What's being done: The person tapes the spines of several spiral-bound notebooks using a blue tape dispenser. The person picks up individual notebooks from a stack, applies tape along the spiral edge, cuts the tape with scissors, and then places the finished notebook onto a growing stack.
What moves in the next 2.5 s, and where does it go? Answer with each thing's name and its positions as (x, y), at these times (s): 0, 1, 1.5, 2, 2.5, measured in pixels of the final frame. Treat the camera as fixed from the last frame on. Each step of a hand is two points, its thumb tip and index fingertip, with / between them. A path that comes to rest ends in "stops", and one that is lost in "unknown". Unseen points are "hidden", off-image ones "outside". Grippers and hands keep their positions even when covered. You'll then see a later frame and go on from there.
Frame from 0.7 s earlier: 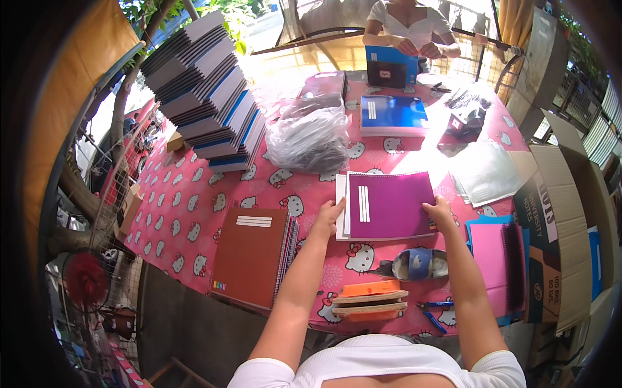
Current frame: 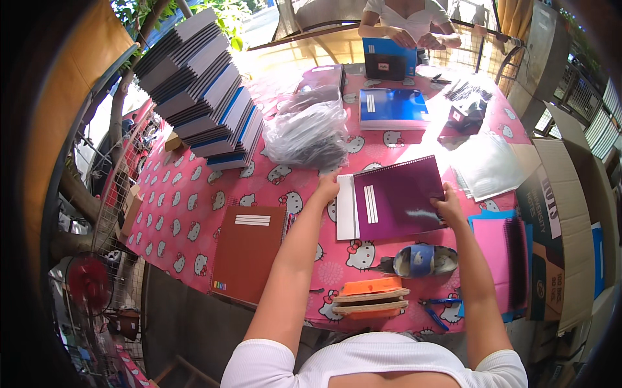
left hand: (337, 186)/(337, 169) (346, 180)/(337, 175) (345, 176)/(343, 172) (348, 177)/(344, 178) (352, 182)/(346, 184)

